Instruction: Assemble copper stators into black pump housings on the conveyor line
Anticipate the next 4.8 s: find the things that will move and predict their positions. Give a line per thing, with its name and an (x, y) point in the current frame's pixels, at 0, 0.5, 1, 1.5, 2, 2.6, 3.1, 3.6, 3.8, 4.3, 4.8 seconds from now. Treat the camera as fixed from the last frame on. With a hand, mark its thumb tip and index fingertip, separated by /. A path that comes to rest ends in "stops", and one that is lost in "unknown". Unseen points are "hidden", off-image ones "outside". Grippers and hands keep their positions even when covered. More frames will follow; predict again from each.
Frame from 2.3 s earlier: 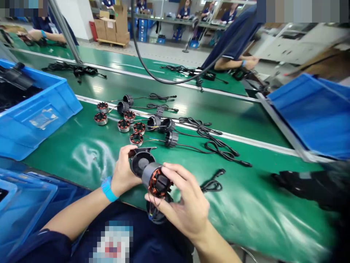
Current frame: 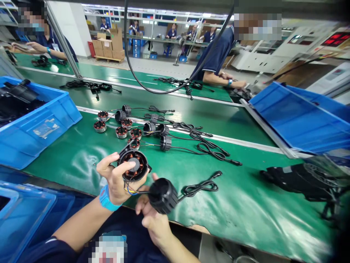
black pump housing: (135, 165) (147, 177) (143, 185) (141, 185) (152, 183) (151, 191) (283, 171) (280, 164) (281, 164) (279, 162) (304, 159)
copper-wound stator: (134, 165) (147, 177) (144, 183) hidden hidden hidden hidden hidden hidden hidden hidden
black ribbed cap with power cable: (163, 195) (172, 160) (155, 165) (148, 172) (148, 177) (153, 185) (303, 171) (294, 161) (294, 163) (293, 160) (321, 157)
left hand: (144, 167)/(132, 165) (153, 189)/(144, 182) (150, 201)/(142, 191) (135, 190)/(140, 184) (150, 192)/(159, 159) (150, 198)/(164, 172) (158, 191)/(164, 179) (159, 185)/(162, 181) (158, 187)/(161, 183) (158, 189)/(163, 183) (124, 36)/(129, 48)
right hand: (145, 227)/(144, 182) (158, 162)/(175, 147) (150, 178)/(148, 154) (148, 191)/(146, 161) (146, 202)/(148, 155) (152, 197)/(154, 165) (324, 172)/(321, 167) (311, 161)/(301, 164) (310, 163)/(298, 164) (312, 163)/(299, 165) (293, 162)/(292, 163)

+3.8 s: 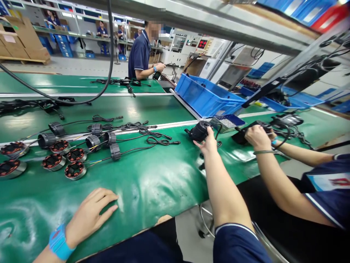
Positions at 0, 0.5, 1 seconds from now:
left hand: (115, 206)/(118, 199) (113, 211)/(117, 200) outside
right hand: (208, 127)/(204, 130) (208, 127)/(204, 130) (195, 135)/(196, 134)

